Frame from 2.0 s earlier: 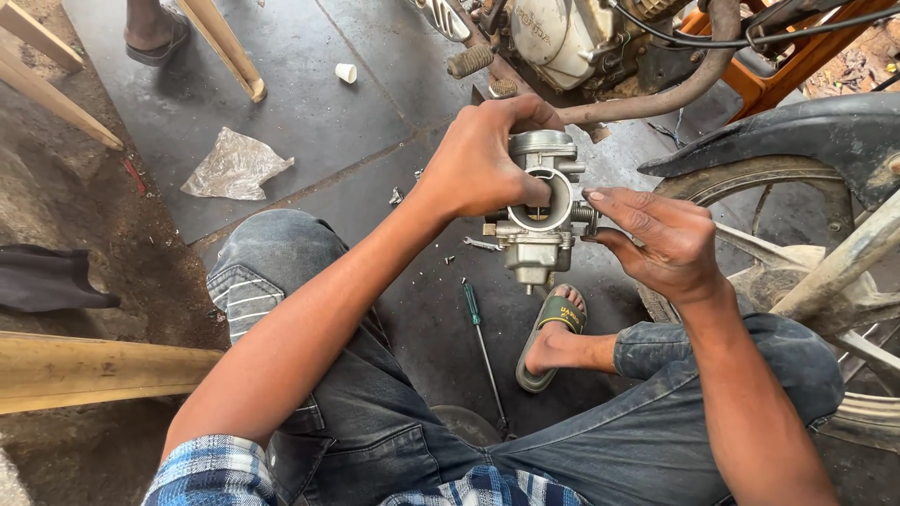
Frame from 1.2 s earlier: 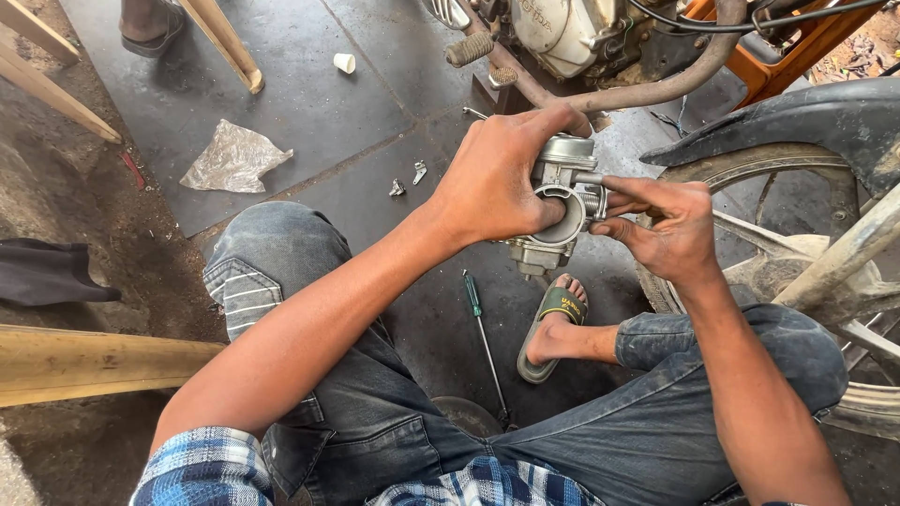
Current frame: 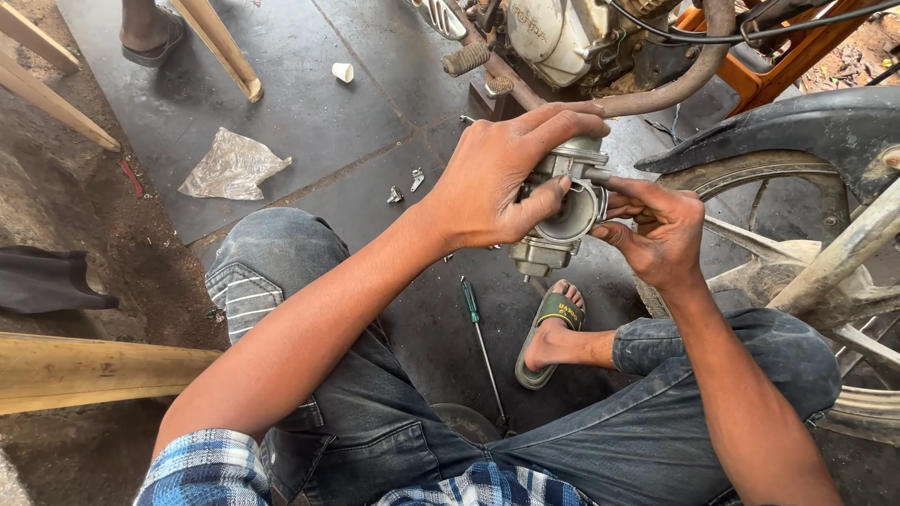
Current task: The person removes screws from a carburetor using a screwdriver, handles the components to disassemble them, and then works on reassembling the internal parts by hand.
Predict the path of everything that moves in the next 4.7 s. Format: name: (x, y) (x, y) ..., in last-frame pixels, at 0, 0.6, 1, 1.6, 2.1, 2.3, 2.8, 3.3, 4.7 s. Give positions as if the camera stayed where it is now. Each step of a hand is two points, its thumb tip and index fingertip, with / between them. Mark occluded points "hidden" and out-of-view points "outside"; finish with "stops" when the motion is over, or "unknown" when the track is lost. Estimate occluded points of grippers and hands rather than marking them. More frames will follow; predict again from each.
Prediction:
left hand: (558, 198)/(599, 128) (542, 202)/(600, 135) (543, 206)/(605, 138) (547, 203)/(601, 138) (539, 204)/(599, 117) (542, 209)/(597, 119) (542, 204)/(590, 111) (545, 206)/(591, 121) (529, 203)/(592, 112)

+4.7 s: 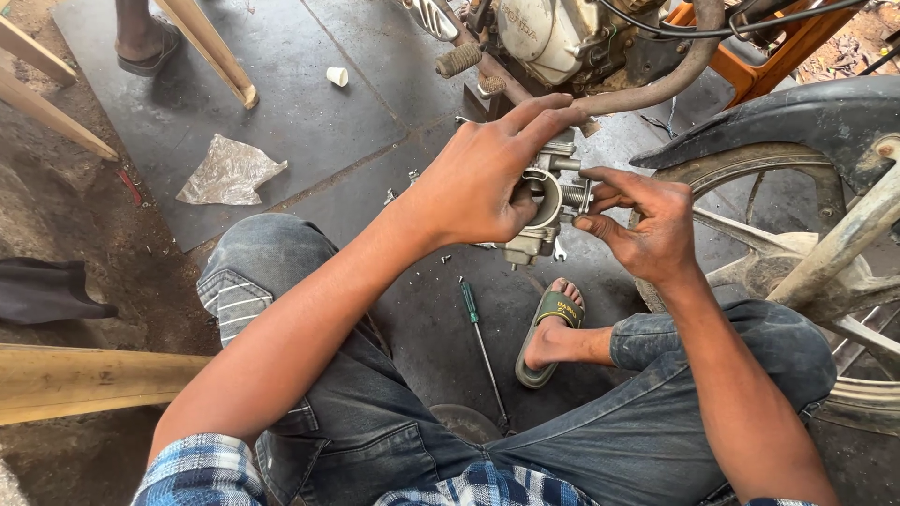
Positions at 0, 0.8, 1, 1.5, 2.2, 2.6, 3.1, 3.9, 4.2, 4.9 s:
silver metal carburetor: (543, 198) (562, 186) (549, 194) (540, 207) (543, 214) (566, 200) (495, 115) (515, 106) (514, 104) (507, 96)
left hand: (519, 201)/(577, 107) (535, 205)/(594, 129) (523, 202)/(584, 129) (534, 208)/(551, 124) (538, 215)/(545, 132) (552, 204)/(545, 162) (493, 147)/(459, 111) (479, 114)/(468, 91) (483, 115)/(470, 91) (481, 102)/(467, 78)
right hand: (570, 224)/(583, 171) (573, 213)/(587, 181) (567, 224)/(577, 189) (576, 221)/(578, 170) (584, 216)/(572, 174) (600, 163)/(604, 124) (480, 224)/(506, 137) (479, 217)/(515, 128) (478, 221)/(517, 127) (466, 223)/(502, 119)

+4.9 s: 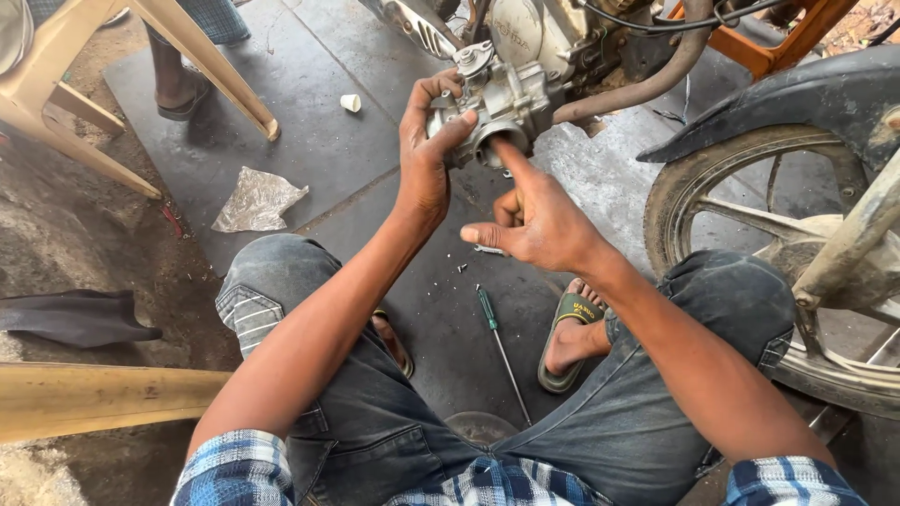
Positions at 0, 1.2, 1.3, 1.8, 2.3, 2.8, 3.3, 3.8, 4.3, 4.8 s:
silver metal carburetor: (495, 110) (480, 108) (482, 109) (478, 113) (471, 149) (475, 179) (471, 150) (477, 108) (462, 103) (480, 104)
left hand: (470, 118)/(456, 97) (448, 120)/(438, 98) (448, 121)/(436, 99) (455, 132)/(440, 102) (452, 132)/(448, 123) (470, 137)/(473, 139) (455, 116)/(452, 119) (450, 105)/(440, 88) (417, 90)/(422, 81) (466, 106)/(445, 86)
right hand: (466, 234)/(494, 132) (459, 222)/(482, 136) (460, 229)/(481, 139) (469, 232)/(484, 141) (481, 212)/(471, 163) (498, 233)/(473, 185) (496, 207)/(505, 160) (451, 214)/(490, 130) (434, 275)/(431, 242) (455, 210)/(509, 124)

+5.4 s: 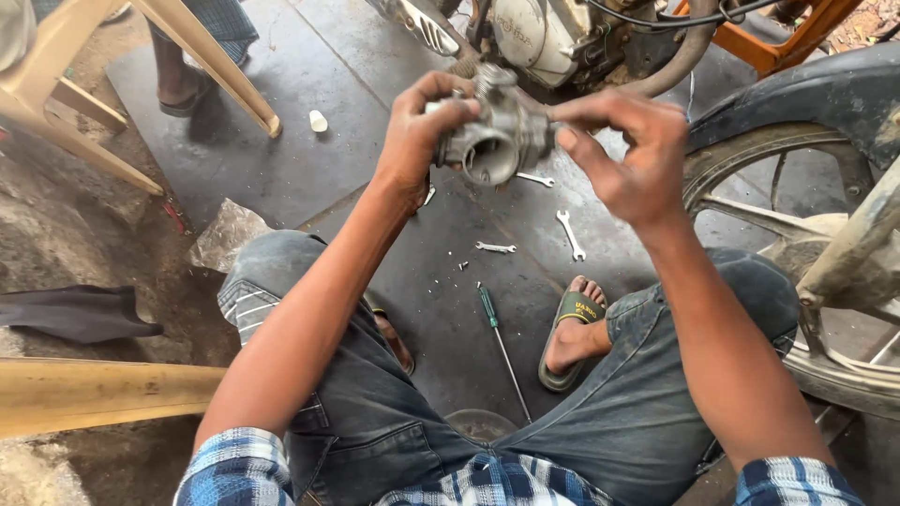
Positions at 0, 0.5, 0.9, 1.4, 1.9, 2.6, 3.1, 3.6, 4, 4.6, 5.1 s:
silver metal carburetor: (492, 136) (506, 196) (498, 193) (528, 176) (541, 181) (542, 181) (527, 175) (535, 175) (550, 179) (544, 175) (541, 179)
left hand: (470, 105)/(469, 90) (498, 138)/(507, 136) (492, 128)/(502, 133) (531, 181)/(516, 109) (532, 204)/(523, 123) (519, 185)/(508, 128) (504, 168)/(505, 110) (518, 180)/(524, 119) (528, 184)/(546, 116) (520, 181)/(538, 115) (519, 183)/(537, 115)
right hand: (558, 132)/(558, 118) (549, 182)/(521, 130) (546, 182)/(535, 128) (558, 143)/(561, 107) (553, 157)/(564, 118) (550, 147)/(566, 116) (559, 137)/(572, 110) (562, 148)/(576, 111) (572, 145)/(589, 113) (569, 145)/(585, 116) (562, 148)/(579, 120)

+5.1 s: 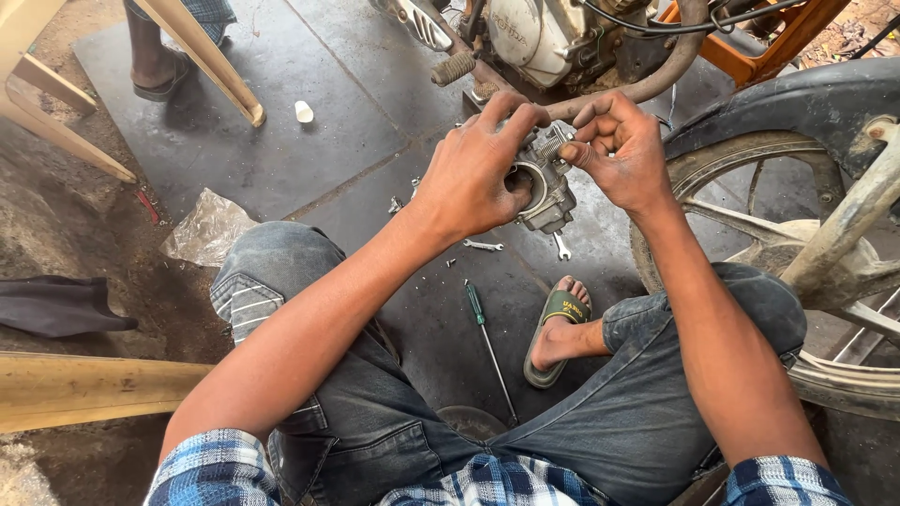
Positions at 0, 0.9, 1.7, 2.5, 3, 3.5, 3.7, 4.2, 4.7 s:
silver metal carburetor: (541, 180) (530, 217) (502, 150) (519, 181) (521, 170) (520, 167) (519, 168) (511, 166) (491, 146)
left hand: (521, 183)/(542, 117) (527, 225)/(529, 163) (486, 107)/(485, 88) (491, 191)/(523, 119) (503, 164)/(513, 102) (506, 158)/(509, 115) (496, 161)/(504, 115) (507, 145)/(514, 93) (640, 356)/(686, 306)
right hand: (562, 151)/(579, 124) (530, 171)/(542, 155) (559, 140)/(544, 106) (568, 150)/(547, 136) (574, 146)/(552, 118) (565, 134)/(543, 115) (554, 138)/(541, 119) (525, 120)/(536, 133) (508, 106)/(526, 119)

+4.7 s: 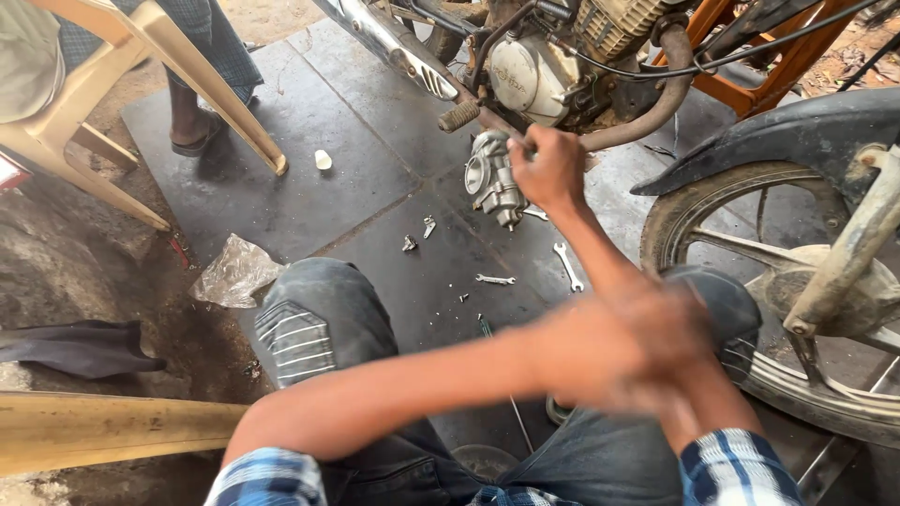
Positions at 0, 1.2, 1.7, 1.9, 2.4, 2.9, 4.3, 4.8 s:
silver metal carburetor: (495, 179) (508, 219) (504, 165) (531, 154) (547, 186) (551, 193) (567, 195) (566, 198)
left hand: (648, 383)/(690, 332) outside/(809, 498) (577, 247)/(599, 199) (531, 157)/(507, 90) (544, 205)/(536, 99) (546, 205)/(546, 101) (564, 215)/(565, 113) (553, 195)/(563, 118)
right hand: (510, 141)/(528, 153) (512, 191)/(518, 190) (527, 147)/(535, 151) (550, 115)/(560, 127) (580, 135)/(584, 155) (575, 138)/(585, 162) (583, 133)/(602, 167) (577, 128)/(594, 165)

